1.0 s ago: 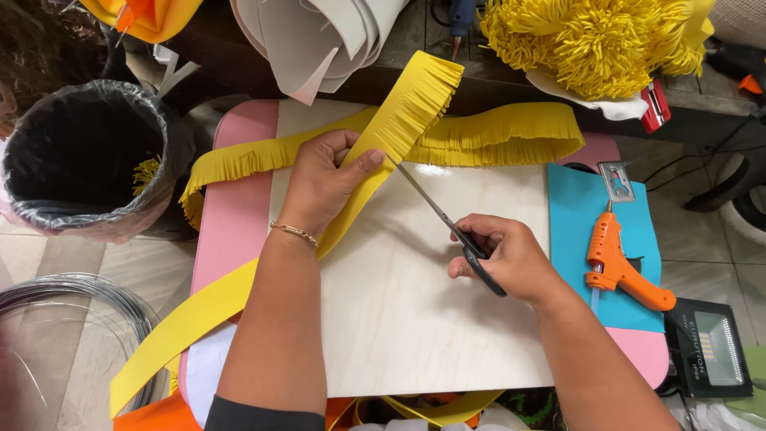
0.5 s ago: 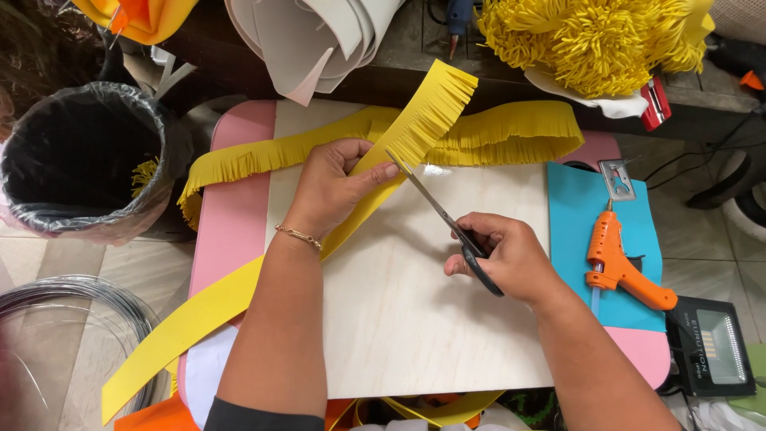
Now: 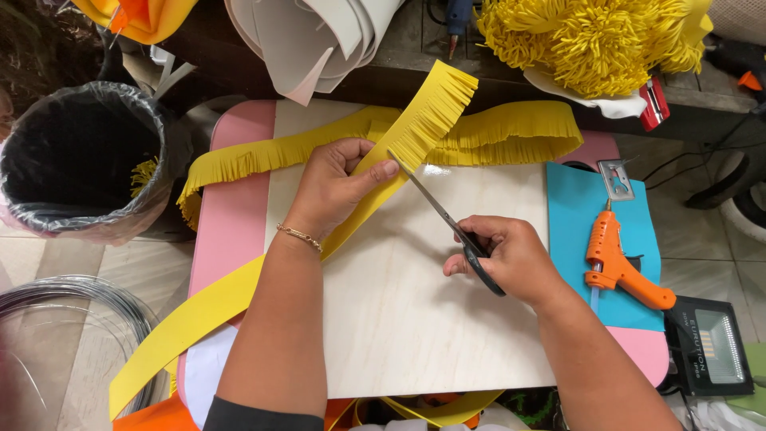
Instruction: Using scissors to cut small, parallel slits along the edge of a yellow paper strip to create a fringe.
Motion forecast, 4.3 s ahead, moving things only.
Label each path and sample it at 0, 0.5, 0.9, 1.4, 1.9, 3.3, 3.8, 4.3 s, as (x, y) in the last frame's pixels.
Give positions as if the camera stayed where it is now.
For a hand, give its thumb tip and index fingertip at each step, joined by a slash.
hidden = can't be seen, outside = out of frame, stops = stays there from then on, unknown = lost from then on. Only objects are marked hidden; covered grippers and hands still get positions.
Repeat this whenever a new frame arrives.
left hand: (396, 163)/(388, 159) (378, 158)/(373, 157) (381, 157)/(376, 155) (388, 159)/(384, 158) (387, 161)/(381, 161) (367, 151)/(362, 151) (387, 162)/(385, 160) (373, 151)/(370, 149)

